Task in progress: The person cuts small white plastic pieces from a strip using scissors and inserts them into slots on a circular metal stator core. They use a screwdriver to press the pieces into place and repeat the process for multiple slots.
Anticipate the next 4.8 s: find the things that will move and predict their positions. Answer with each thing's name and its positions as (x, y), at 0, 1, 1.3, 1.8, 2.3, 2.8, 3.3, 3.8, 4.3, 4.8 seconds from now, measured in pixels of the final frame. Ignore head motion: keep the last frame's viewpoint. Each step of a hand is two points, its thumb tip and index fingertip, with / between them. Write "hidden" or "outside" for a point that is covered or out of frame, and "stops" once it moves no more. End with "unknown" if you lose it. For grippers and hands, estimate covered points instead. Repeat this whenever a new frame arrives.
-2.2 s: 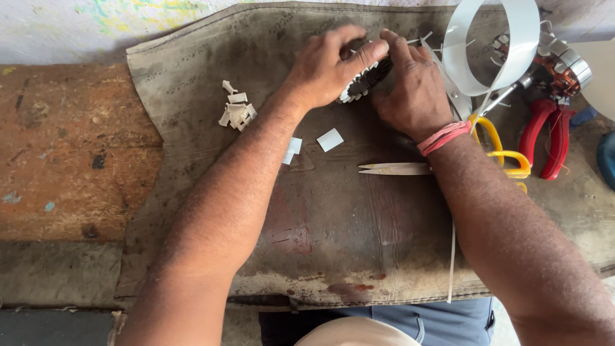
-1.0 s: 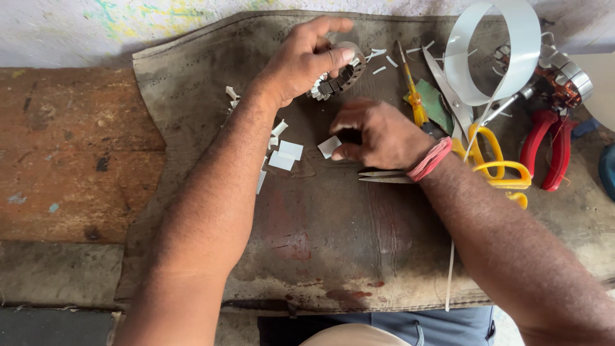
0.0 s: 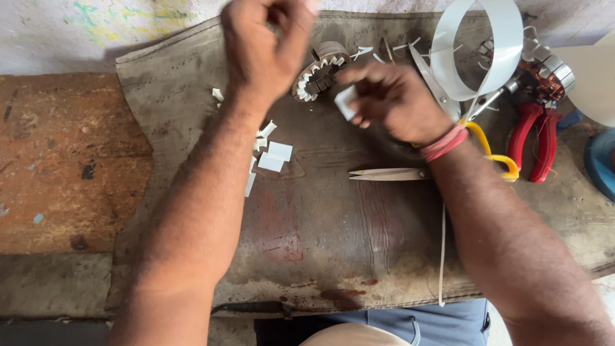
small white plastic piece: (346, 102) (368, 135) (369, 138) (368, 141) (368, 139) (367, 142) (367, 144) (367, 142) (366, 141) (371, 137)
yellow-handled scissors: (423, 174) (423, 174) (423, 174) (423, 174) (423, 174) (423, 174) (423, 174) (423, 174) (423, 174) (501, 174)
left hand: outside/(301, 3) (362, 121)/(364, 122) (361, 131)/(359, 124) (358, 130)/(353, 122) (351, 131)/(353, 126) (357, 135)/(357, 130) (352, 135)/(355, 135) (346, 143)/(350, 138) (356, 146)/(359, 136) (365, 136)/(352, 137)
right hand: (352, 109)/(340, 85) (400, 89)/(396, 87) (380, 131)/(375, 120) (368, 130)/(365, 124) (375, 134)/(373, 126) (375, 136)/(372, 131) (379, 141)/(375, 135) (391, 146)/(375, 137) (394, 167)/(392, 136) (422, 151)/(418, 141)

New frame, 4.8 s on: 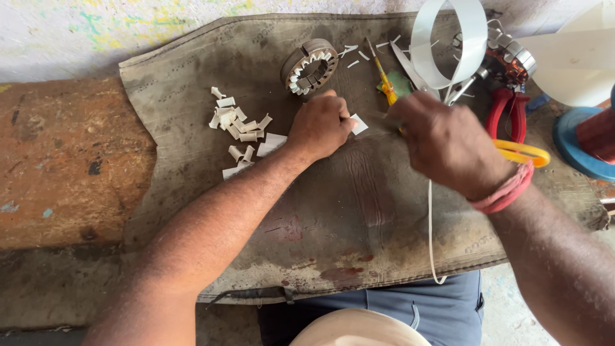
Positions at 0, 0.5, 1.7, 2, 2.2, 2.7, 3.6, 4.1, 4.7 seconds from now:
yellow-handled scissors: (471, 144) (427, 147) (420, 145) (420, 144) (422, 143) (424, 145) (432, 135) (427, 135) (431, 140)
left hand: (352, 123)/(341, 125) (352, 114)/(341, 110) (345, 135)/(347, 125) (346, 135)/(346, 126) (347, 136)/(342, 128) (348, 134)/(343, 128) (338, 119)/(347, 97) (336, 123)/(354, 90) (336, 130)/(350, 98)
right hand: (401, 126)/(397, 118) (368, 123)/(384, 117) (371, 116)/(377, 117) (369, 119)/(375, 121) (369, 120)/(376, 118) (373, 117)/(382, 115) (377, 127)/(362, 113) (372, 135)/(357, 115) (375, 143)/(362, 130)

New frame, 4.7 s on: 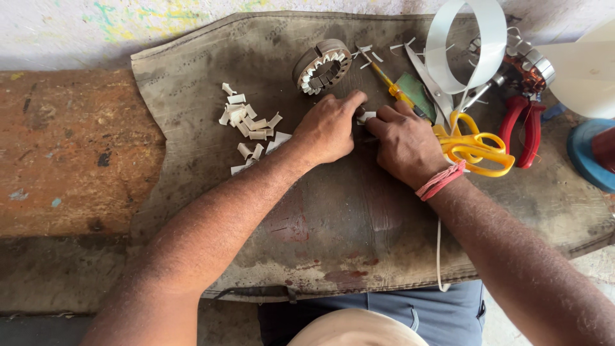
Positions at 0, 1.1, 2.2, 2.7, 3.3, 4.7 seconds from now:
small white plastic piece: (366, 117) (365, 86) (306, 59) (311, 63) (310, 64) (345, 68)
yellow-handled scissors: (442, 144) (438, 153) (435, 150) (435, 150) (436, 152) (409, 93)
left hand: (345, 130)/(361, 98) (355, 89)/(356, 89) (302, 46)/(301, 44) (307, 52)/(308, 50) (304, 51)/(305, 48) (347, 67)/(346, 62)
right hand: (385, 145)/(372, 131) (371, 147)/(382, 144) (373, 144)/(383, 143) (373, 143)/(382, 143) (374, 144)/(383, 144) (430, 132)/(426, 121)

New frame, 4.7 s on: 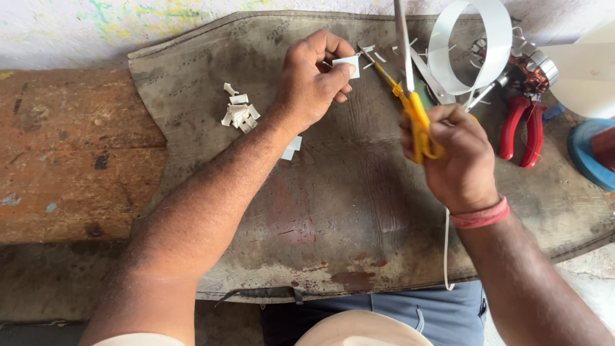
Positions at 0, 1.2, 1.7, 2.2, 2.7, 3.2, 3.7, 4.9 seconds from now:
small white plastic piece: (347, 67) (348, 56) (349, 58) (349, 58) (354, 65) (355, 71) (362, 78) (387, 122)
yellow-handled scissors: (411, 91) (374, 119) (375, 121) (375, 121) (377, 119) (377, 118) (381, 116) (419, 105)
left hand: (348, 65)/(348, 61) (349, 57)/(349, 51) (351, 60)/(351, 52) (352, 61)/(350, 52) (361, 67)/(359, 63) (362, 72)/(359, 68) (367, 78)/(363, 70) (390, 135)/(370, 127)
right hand: (433, 130)/(428, 120) (381, 179)/(377, 117) (383, 181)/(377, 117) (384, 181)/(377, 119) (382, 179)/(378, 117) (381, 178)/(380, 117) (388, 176)/(381, 112) (414, 160)/(426, 111)

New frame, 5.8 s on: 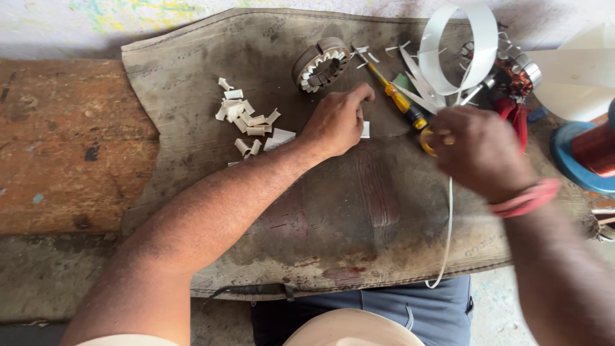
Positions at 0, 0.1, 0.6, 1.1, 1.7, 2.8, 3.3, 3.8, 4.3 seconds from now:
yellow-handled scissors: (434, 111) (451, 117) (451, 117) (451, 117) (451, 117) (442, 116) (435, 148) (431, 154) (430, 155)
left hand: (357, 115)/(369, 99) (358, 117)/(369, 99) (362, 124)/(370, 90) (359, 123)/(364, 104) (359, 125)/(366, 109) (361, 133)/(357, 118) (371, 137)/(374, 88) (371, 141)/(374, 86) (379, 135)/(371, 92)
right hand: (431, 138)/(435, 130) (392, 140)/(399, 127) (368, 131)/(368, 117) (372, 130)/(368, 121) (374, 133)/(370, 129) (440, 114)/(443, 94) (417, 122)/(424, 121) (383, 129)/(398, 127) (385, 128)/(399, 125)

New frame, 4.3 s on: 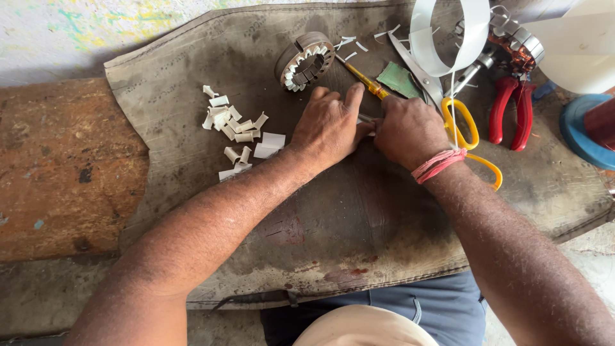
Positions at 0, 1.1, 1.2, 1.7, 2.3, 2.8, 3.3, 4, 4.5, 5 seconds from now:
small white plastic piece: (365, 127) (358, 120) (358, 118) (359, 120) (360, 121) (359, 121) (355, 112) (333, 61) (336, 60) (335, 74)
yellow-handled scissors: (425, 146) (433, 146) (432, 146) (437, 145) (438, 157) (438, 156) (418, 151) stops
left hand: (370, 129)/(357, 85) (341, 116)/(362, 84) (341, 118)/(367, 81) (335, 125)/(360, 84) (336, 127)/(359, 90) (345, 124)/(360, 97) (359, 108)/(365, 80) (316, 50)/(313, 17) (326, 56)/(327, 44) (326, 73)/(325, 72)
right hand: (376, 121)/(391, 116) (381, 140)/(366, 121) (380, 139)/(364, 119) (383, 141)/(371, 126) (382, 154)/(370, 136) (384, 156)/(370, 139) (382, 136)/(382, 126) (342, 68)/(346, 43) (339, 74)/(343, 64) (338, 73)/(342, 68)

